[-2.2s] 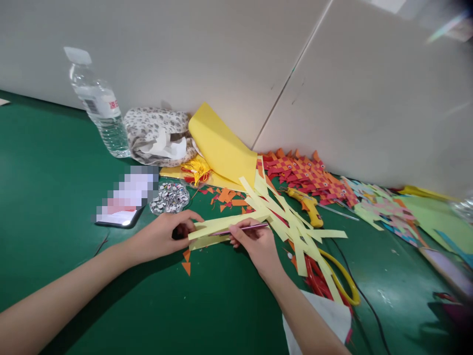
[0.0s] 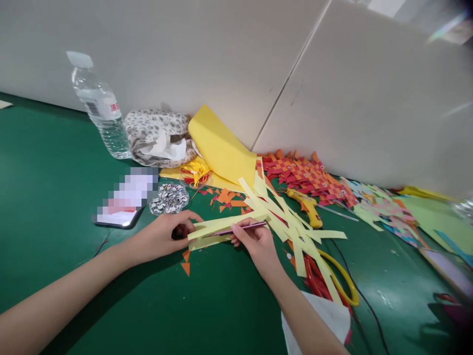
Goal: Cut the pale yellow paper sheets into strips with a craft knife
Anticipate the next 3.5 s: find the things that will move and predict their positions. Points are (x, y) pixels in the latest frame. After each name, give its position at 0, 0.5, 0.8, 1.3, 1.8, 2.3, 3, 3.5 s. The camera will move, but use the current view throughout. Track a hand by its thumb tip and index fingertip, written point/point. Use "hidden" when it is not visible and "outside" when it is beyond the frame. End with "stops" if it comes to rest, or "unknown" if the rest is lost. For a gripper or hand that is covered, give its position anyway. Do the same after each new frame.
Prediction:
purple craft knife: (242, 229) (259, 224) (240, 228) (239, 230) (237, 229) (243, 228) (256, 227) (236, 231)
right hand: (237, 228)/(239, 235) (254, 223)/(256, 231) (235, 229)/(237, 236) (236, 228)/(237, 235) (231, 229)/(232, 235) (239, 226)/(241, 235) (254, 224)/(256, 232) (232, 231)/(233, 237)

